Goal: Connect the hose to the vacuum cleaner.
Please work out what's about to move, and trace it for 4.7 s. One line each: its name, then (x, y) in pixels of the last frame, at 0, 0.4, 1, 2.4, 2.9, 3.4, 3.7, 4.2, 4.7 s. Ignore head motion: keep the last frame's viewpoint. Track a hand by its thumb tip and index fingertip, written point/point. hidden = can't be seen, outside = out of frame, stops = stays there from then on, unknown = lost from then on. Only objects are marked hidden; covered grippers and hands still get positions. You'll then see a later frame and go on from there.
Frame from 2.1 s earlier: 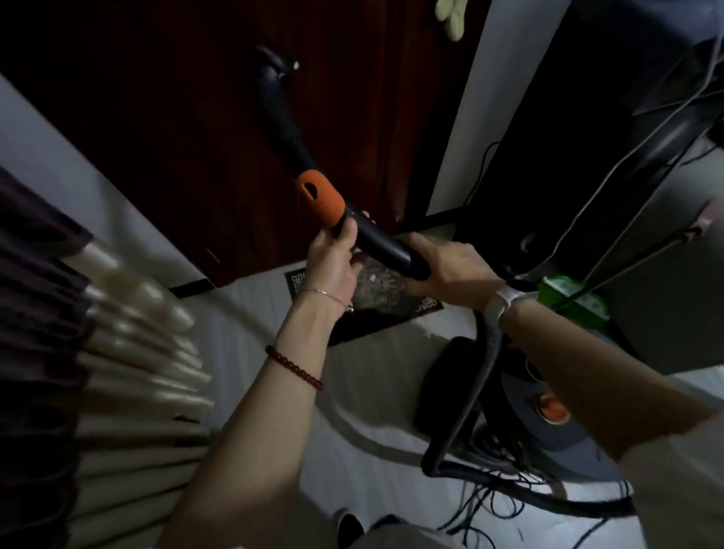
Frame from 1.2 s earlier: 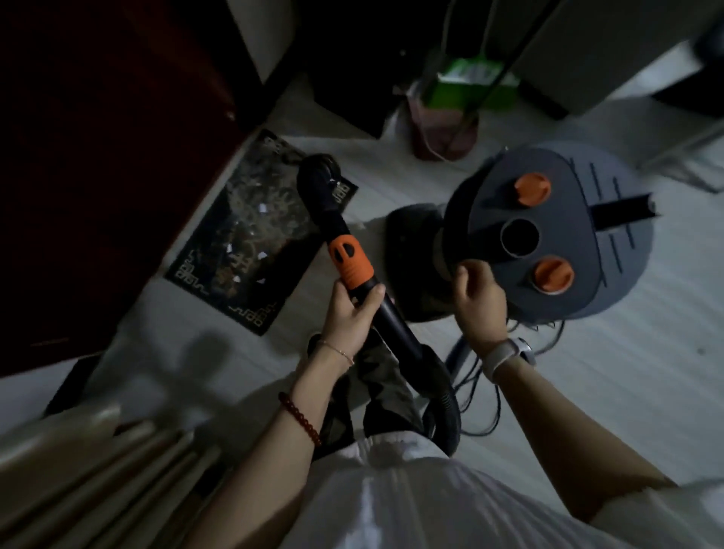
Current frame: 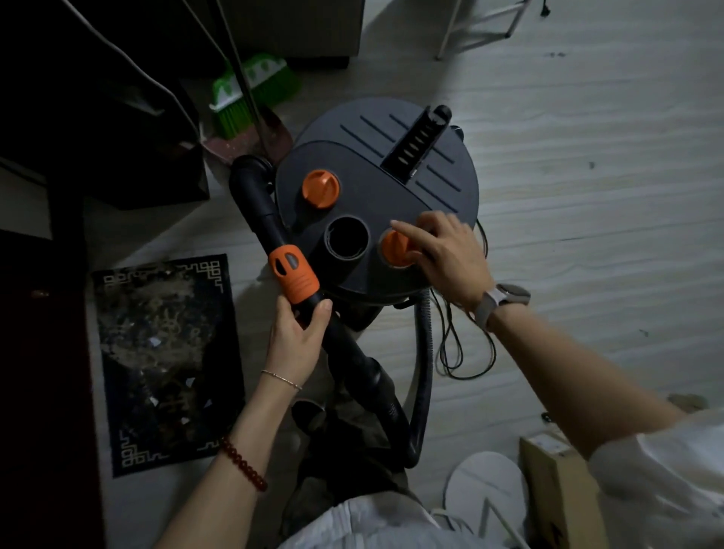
black vacuum hose with orange collar and brush nozzle: (326, 326) (325, 326) (327, 326) (326, 325) (307, 314) (299, 300) (290, 300) (289, 294) (285, 290)
left hand: (326, 301)/(314, 295) (337, 299)/(318, 296) (328, 303)/(316, 301) (335, 301)/(318, 301) (312, 288)/(297, 284) (309, 275)/(297, 272) (301, 276)/(290, 269) (299, 271)/(289, 262) (296, 268)/(287, 262)
right hand: (410, 255)/(398, 221) (406, 256)/(396, 230) (399, 258)/(402, 228) (385, 254)/(416, 239) (326, 184)/(333, 166) (392, 265)/(414, 270) (394, 245)/(409, 259) (394, 240)/(401, 261) (391, 243)/(415, 245)

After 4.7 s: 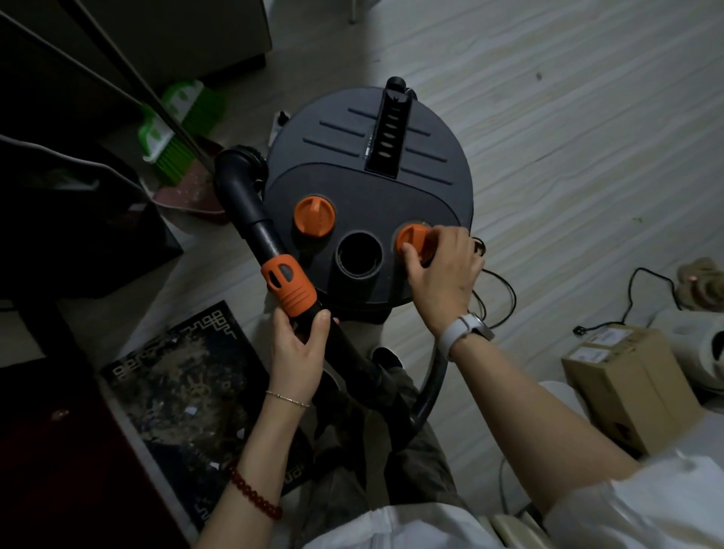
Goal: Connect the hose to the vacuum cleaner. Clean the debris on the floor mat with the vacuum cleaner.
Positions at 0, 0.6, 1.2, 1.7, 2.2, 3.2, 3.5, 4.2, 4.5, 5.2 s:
black vacuum hose with orange collar and brush nozzle: (326, 335) (309, 336) (283, 338) (276, 338) (262, 361) (243, 521) (244, 474) (277, 372) (282, 372) (290, 352)
left hand: (329, 310)/(314, 304) (313, 311)/(299, 300) (285, 310)/(270, 295) (274, 309)/(262, 295) (253, 339)/(238, 333) (225, 527)/(213, 525) (228, 478)/(223, 480) (262, 415)/(242, 412) (275, 419)/(244, 418) (284, 422)/(250, 414)
right hand: (405, 243)/(428, 234) (320, 212)/(343, 218) (313, 194)/(329, 226) (313, 196)/(323, 233) (271, 364)/(281, 344) (260, 534)/(251, 504) (255, 480)/(249, 460) (285, 381)/(284, 377) (279, 385)/(258, 365) (273, 362)/(272, 350)

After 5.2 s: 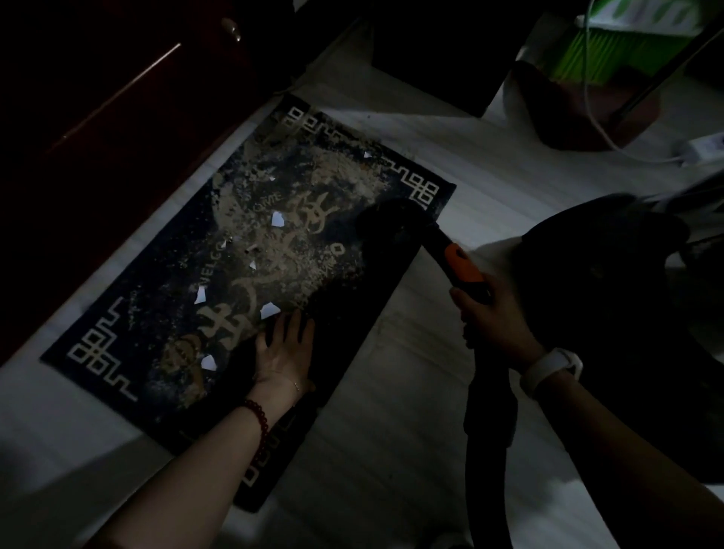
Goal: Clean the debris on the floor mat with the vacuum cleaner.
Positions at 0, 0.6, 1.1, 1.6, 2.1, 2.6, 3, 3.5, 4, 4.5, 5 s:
black vacuum hose with orange collar and brush nozzle: (482, 308) (483, 294) (510, 285) (497, 332) (507, 311) (468, 374) (489, 372) (445, 362) (428, 376) (416, 326) (402, 399)
left hand: (316, 378)/(309, 309) (315, 377)/(311, 310) (318, 379)/(311, 311) (320, 379)/(312, 311) (319, 379)/(310, 312) (315, 380)/(307, 314) (316, 380)/(306, 318) (281, 396)/(249, 340) (280, 399)/(250, 344) (279, 401)/(251, 345) (254, 394)/(238, 346)
right hand: (450, 287)/(459, 277) (456, 267)/(461, 259) (486, 256)/(500, 245) (466, 307)/(483, 289) (472, 280)/(489, 264) (436, 356)/(455, 322) (441, 345)/(473, 338) (402, 328)/(421, 296) (377, 343)/(386, 302) (369, 288)/(379, 254) (342, 369)/(349, 317)

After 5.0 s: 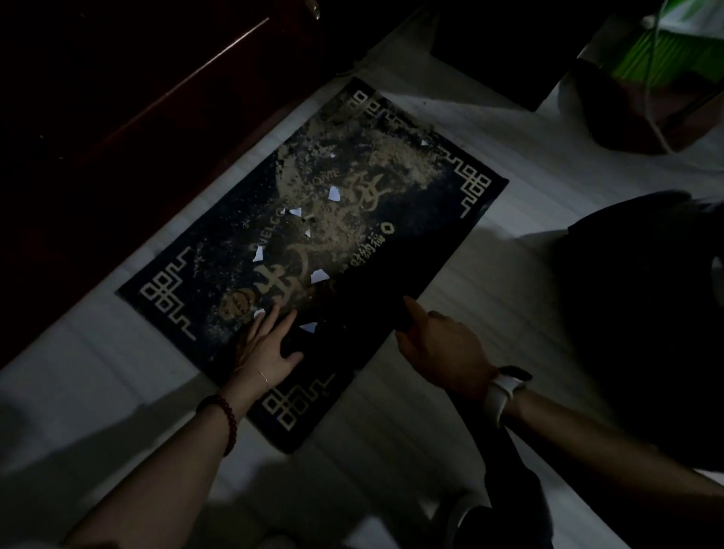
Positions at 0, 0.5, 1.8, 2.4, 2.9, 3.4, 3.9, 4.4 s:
black vacuum hose with orange collar and brush nozzle: (447, 360) (430, 361) (408, 289) (413, 330) (411, 336) (429, 333) (427, 317) (411, 340)
left hand: (302, 347)/(290, 303) (276, 418)/(238, 339) (248, 341)/(241, 304) (247, 336)/(244, 304) stops
right hand: (393, 327)/(401, 282) (382, 325)/(392, 280) (372, 253)/(379, 230) (370, 295)/(382, 260) (366, 305)/(375, 265) (389, 295)/(402, 256) (386, 279)/(402, 241) (363, 306)/(373, 265)

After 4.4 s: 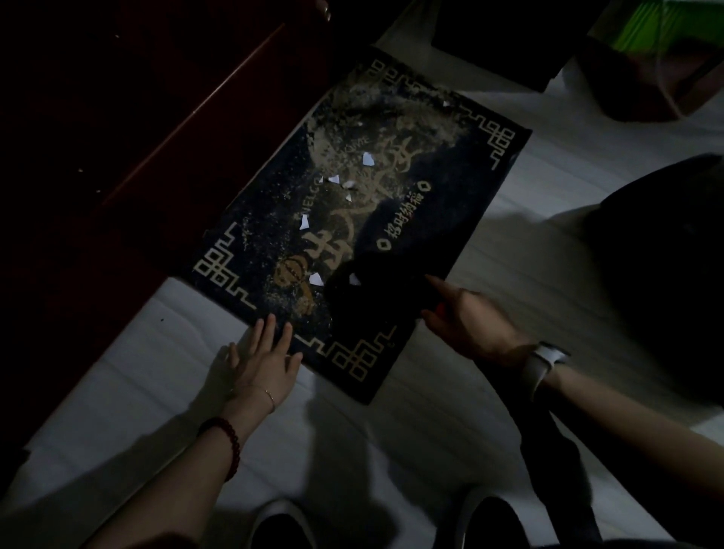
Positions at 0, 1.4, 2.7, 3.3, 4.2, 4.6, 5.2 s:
black vacuum hose with orange collar and brush nozzle: (477, 334) (529, 321) (506, 403) (479, 380) (443, 375) (432, 361) (407, 346)
left hand: (297, 348)/(287, 318) (295, 347)/(287, 319) (300, 352)/(288, 319) (291, 352)/(287, 319) (274, 346)/(276, 316) (280, 346)/(279, 315) (270, 323)/(233, 289)
right hand: (421, 306)/(423, 263) (484, 284)/(491, 249) (452, 372)/(439, 338) (422, 348)/(417, 304) (388, 351)/(384, 303) (375, 331)/(375, 285) (355, 318)/(354, 273)

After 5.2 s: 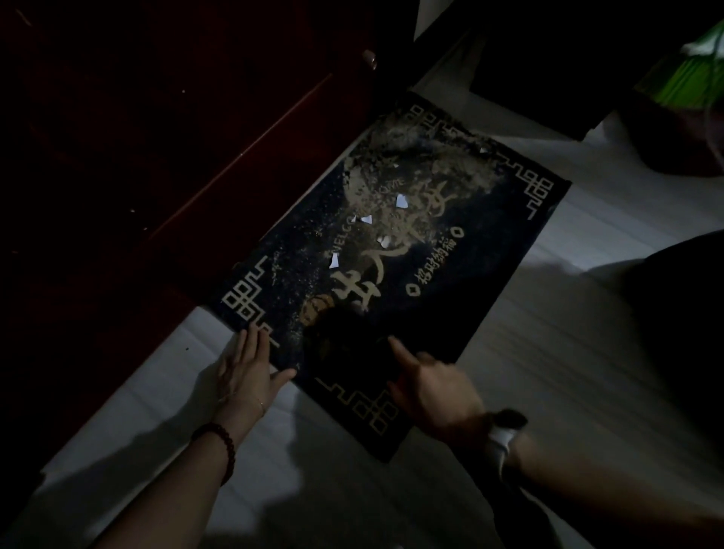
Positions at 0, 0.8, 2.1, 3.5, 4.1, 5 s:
black vacuum hose with orange collar and brush nozzle: (439, 405) (435, 426) (456, 464) (482, 413) (470, 433) (446, 402)
left hand: (294, 361)/(260, 322) (284, 358)/(263, 325) (278, 358)/(267, 335) (300, 389)/(293, 352) (294, 383)/(293, 351) (290, 388)/(292, 353)
right hand: (385, 370)/(386, 320) (376, 394)/(375, 340) (392, 432)/(385, 373) (420, 386)/(408, 352) (411, 405)/(406, 352) (387, 376)/(399, 336)

